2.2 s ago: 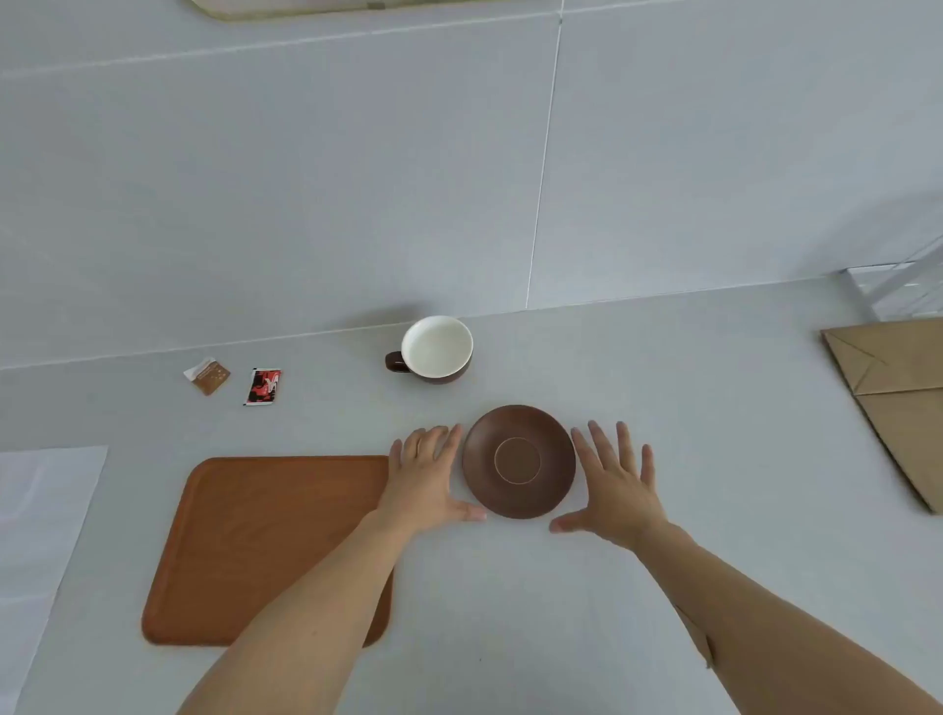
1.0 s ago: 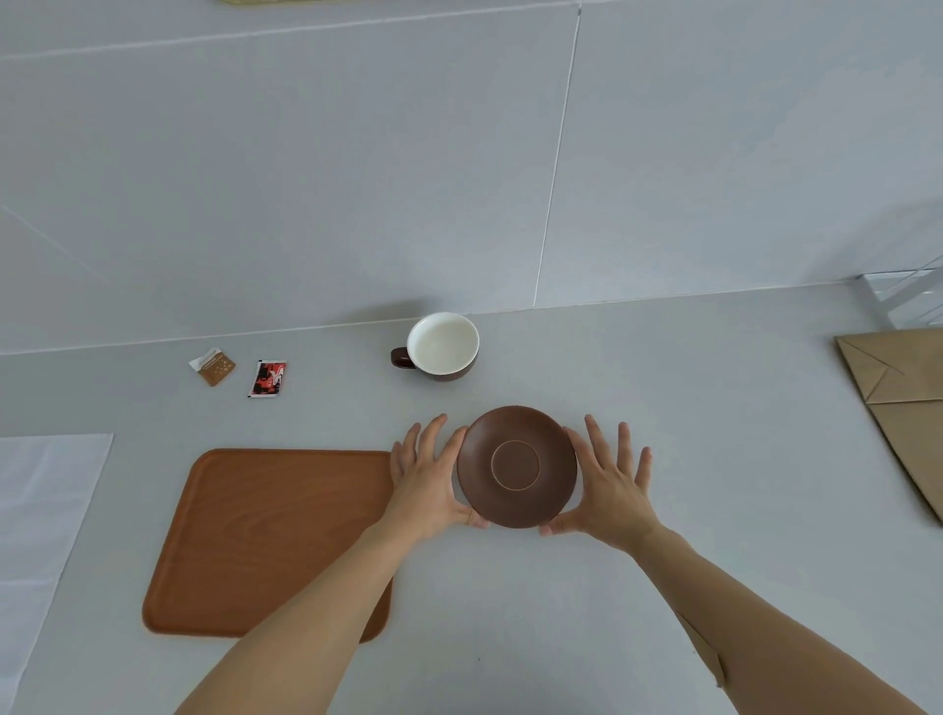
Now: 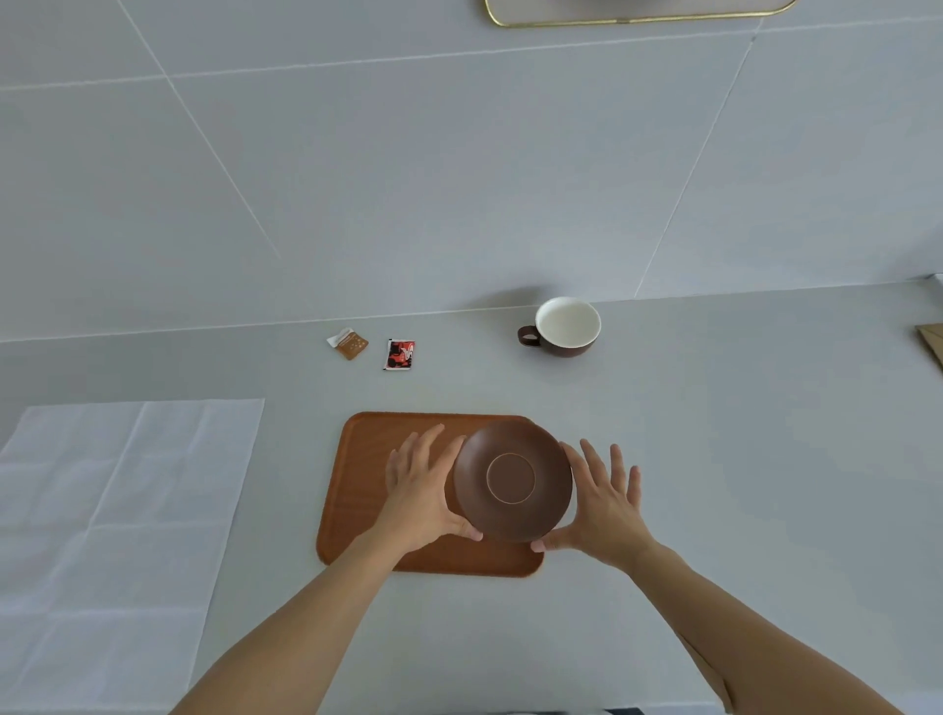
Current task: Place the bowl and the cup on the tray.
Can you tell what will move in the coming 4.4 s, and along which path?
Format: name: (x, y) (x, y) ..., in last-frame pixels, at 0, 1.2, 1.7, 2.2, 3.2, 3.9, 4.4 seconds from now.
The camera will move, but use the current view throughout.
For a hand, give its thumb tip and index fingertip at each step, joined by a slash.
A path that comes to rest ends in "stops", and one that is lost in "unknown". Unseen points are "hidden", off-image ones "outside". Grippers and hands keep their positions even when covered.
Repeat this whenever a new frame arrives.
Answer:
brown saucer: (511, 479) (483, 489) stops
brown cup with white interior: (566, 326) (566, 326) (566, 326) (566, 326) (566, 326) (516, 371) (490, 456)
left hand: (484, 529)/(459, 434) (456, 537)/(439, 450) (452, 535)/(438, 446) (461, 413)/(456, 412) (529, 333)/(531, 343) (469, 380)/(471, 394) (441, 454)/(444, 469)
right hand: (528, 545)/(564, 441) (492, 547)/(538, 453) (494, 544)/(540, 450) (566, 465)/(592, 423) (566, 436)/(592, 410) stops

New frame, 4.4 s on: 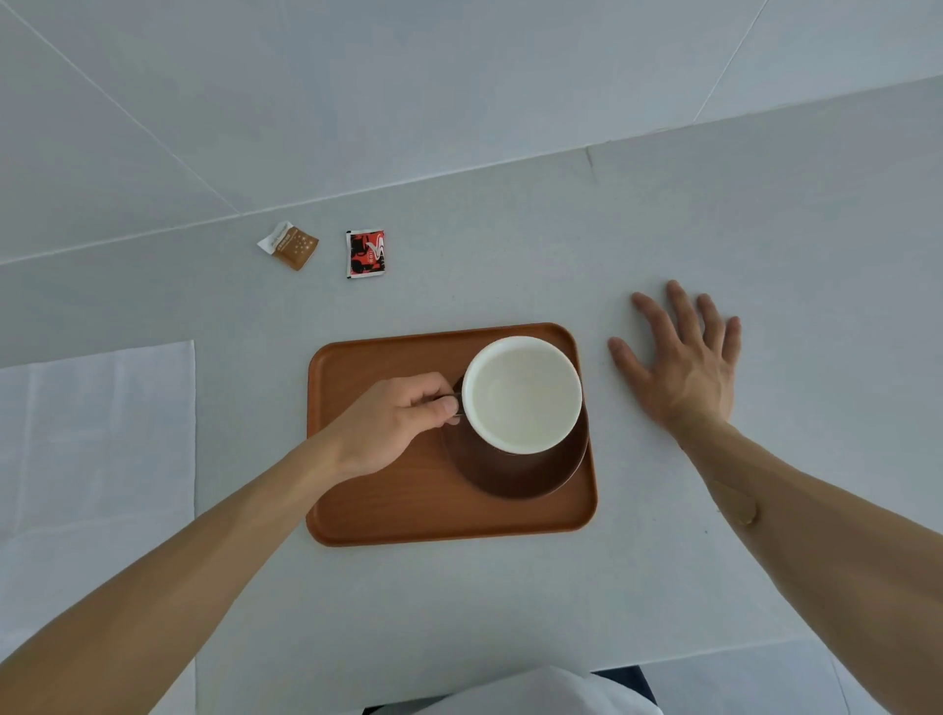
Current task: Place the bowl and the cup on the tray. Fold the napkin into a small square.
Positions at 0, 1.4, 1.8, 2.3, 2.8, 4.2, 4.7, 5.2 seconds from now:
brown cup with white interior: (522, 395) (517, 422) (517, 423) (517, 414) stops
left hand: (452, 401)/(460, 421) (454, 424)/(453, 439) (454, 425)/(458, 434) (399, 456)/(397, 441) (293, 669)/(276, 624) outside outside outside
right hand: (619, 340)/(644, 300) (620, 340)/(643, 302) (621, 343)/(644, 303) (632, 420)/(634, 369) (529, 603)/(520, 556) outside outside outside

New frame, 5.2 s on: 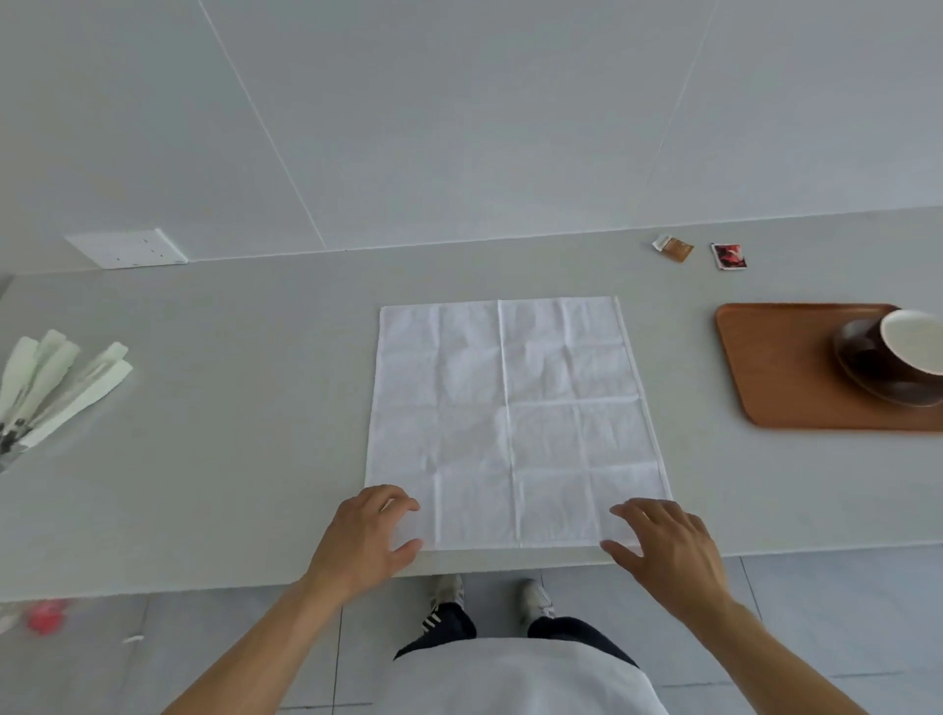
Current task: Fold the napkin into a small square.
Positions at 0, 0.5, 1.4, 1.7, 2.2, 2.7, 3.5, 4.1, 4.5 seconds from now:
white cloth napkin: (508, 410) (508, 410) (504, 431) (505, 427) (503, 401) (501, 380) (500, 378) (500, 375) (497, 366)
left hand: (419, 537)/(416, 505) (394, 560)/(388, 535) (376, 562)/(383, 540) (375, 529)/(379, 527) (375, 410)/(377, 408) (386, 331)/(388, 331) (383, 319)/(383, 323) (376, 318)/(368, 330) (478, 365)/(476, 350)
right hand: (615, 560)/(624, 527) (640, 576)/(626, 534) (665, 548)/(656, 545) (656, 502)/(655, 504) (632, 382)/(630, 379) (606, 303)/(602, 302) (602, 302)/(601, 304) (600, 304)/(605, 301) (527, 363)/(528, 339)

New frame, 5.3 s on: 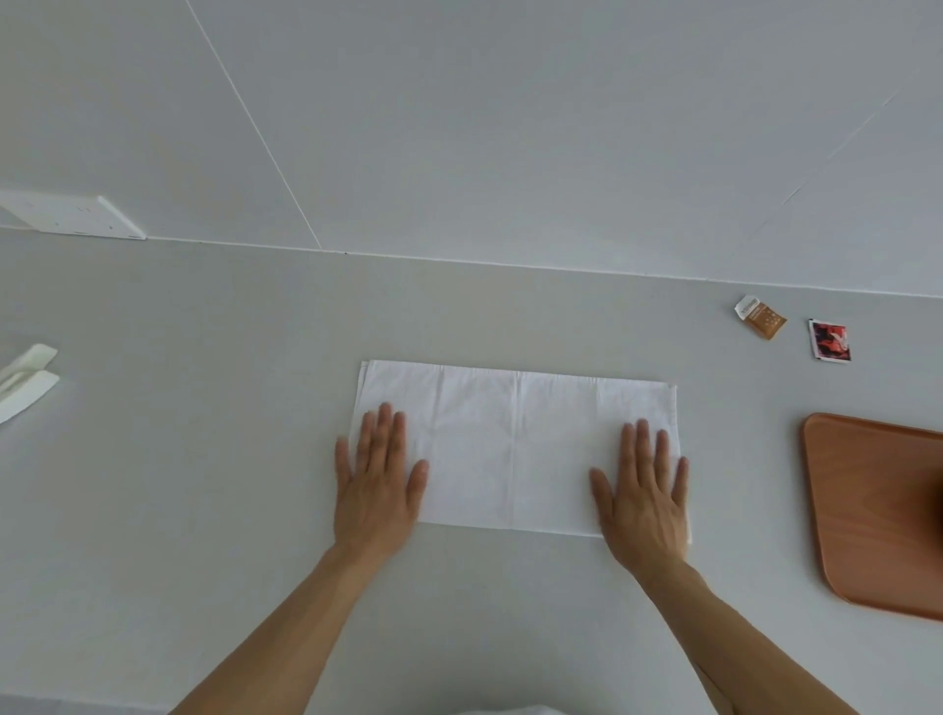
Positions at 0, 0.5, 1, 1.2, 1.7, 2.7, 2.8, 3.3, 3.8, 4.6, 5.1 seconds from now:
white cloth napkin: (516, 450) (516, 450) (516, 450) (516, 450) (510, 451) (636, 460) (635, 459) (600, 448) (603, 455) (591, 455) (591, 455)
left hand: (426, 458)/(403, 414) (483, 416)/(474, 376) (409, 395)/(386, 359) (395, 394)/(376, 357) (377, 407)/(354, 397) (604, 402)/(594, 388) (637, 413)/(628, 397) (676, 454)/(663, 436) (681, 468)/(675, 444) (588, 451)/(572, 404) (570, 446)/(549, 397)
right hand: (596, 465)/(630, 424) (556, 427)/(580, 382) (622, 419)/(653, 381) (620, 445)/(650, 402) (643, 495)/(674, 453) (692, 499)/(698, 461) (701, 499)/(704, 463) (722, 507)/(713, 466) (721, 500)/(713, 468) (614, 458)/(618, 413) (625, 460)/(636, 414)

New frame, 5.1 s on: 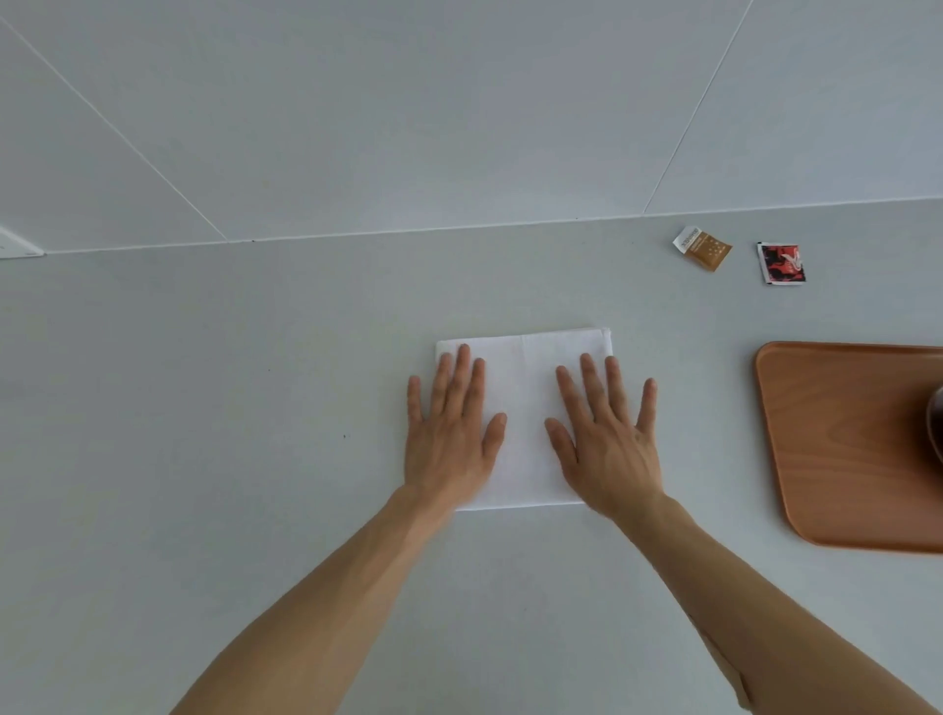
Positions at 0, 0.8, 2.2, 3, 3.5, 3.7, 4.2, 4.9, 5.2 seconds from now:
white cloth napkin: (526, 419) (526, 419) (531, 424) (538, 463) stops
left hand: (496, 412)/(471, 362) (453, 457)/(436, 408) (457, 358)/(452, 350) (437, 488)/(439, 479) (444, 509)/(443, 504) (442, 514)/(440, 512) (443, 511)/(438, 506) (522, 459)/(512, 415) (528, 460)/(511, 411)
right hand: (555, 418)/(566, 368) (595, 446)/(608, 395) (596, 343)/(578, 336) (636, 476)/(620, 465) (631, 515)/(625, 497) (635, 503)/(629, 494) (632, 505)/(626, 494) (551, 465)/(551, 416) (546, 463)/(546, 414)

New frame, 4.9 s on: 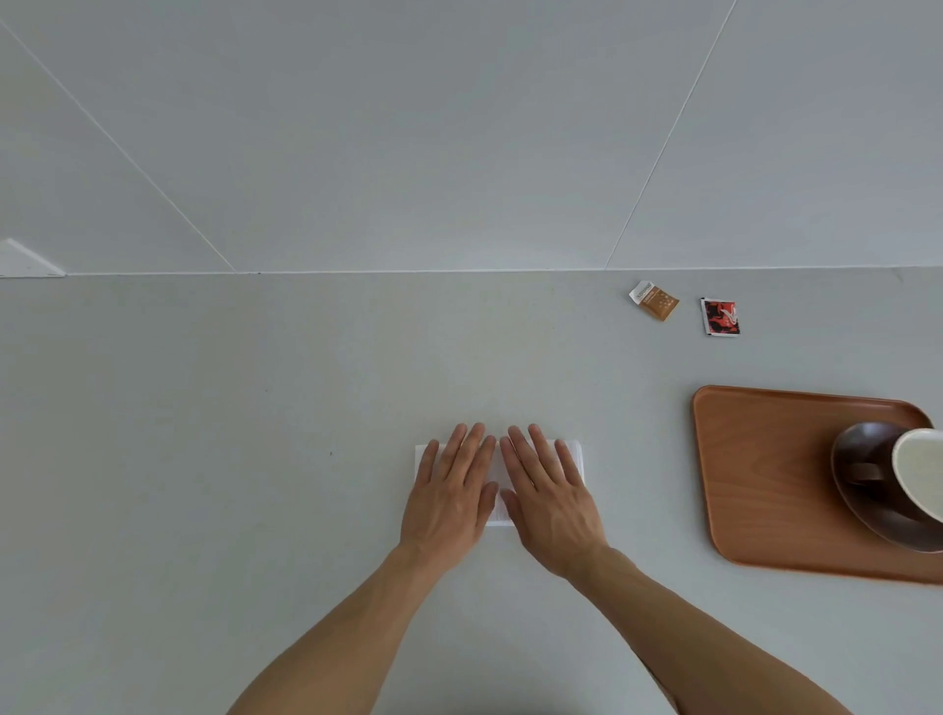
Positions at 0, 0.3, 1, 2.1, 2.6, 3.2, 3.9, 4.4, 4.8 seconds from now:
white cloth napkin: (500, 482) (500, 482) (500, 482) (501, 481) (488, 493) (535, 494) (532, 485) stops
left hand: (487, 480)/(481, 441) (493, 481)/(481, 437) (486, 486)/(474, 442) (446, 489)/(416, 452) (429, 494)/(425, 481) (530, 491)/(510, 431) (561, 477)/(551, 436) (567, 499)/(553, 445) (571, 499)/(550, 444)
right hand: (511, 486)/(514, 443) (509, 485)/(512, 441) (513, 497)/(512, 450) (579, 527)/(593, 476) (562, 542)/(579, 489) (615, 528)/(619, 481) stops

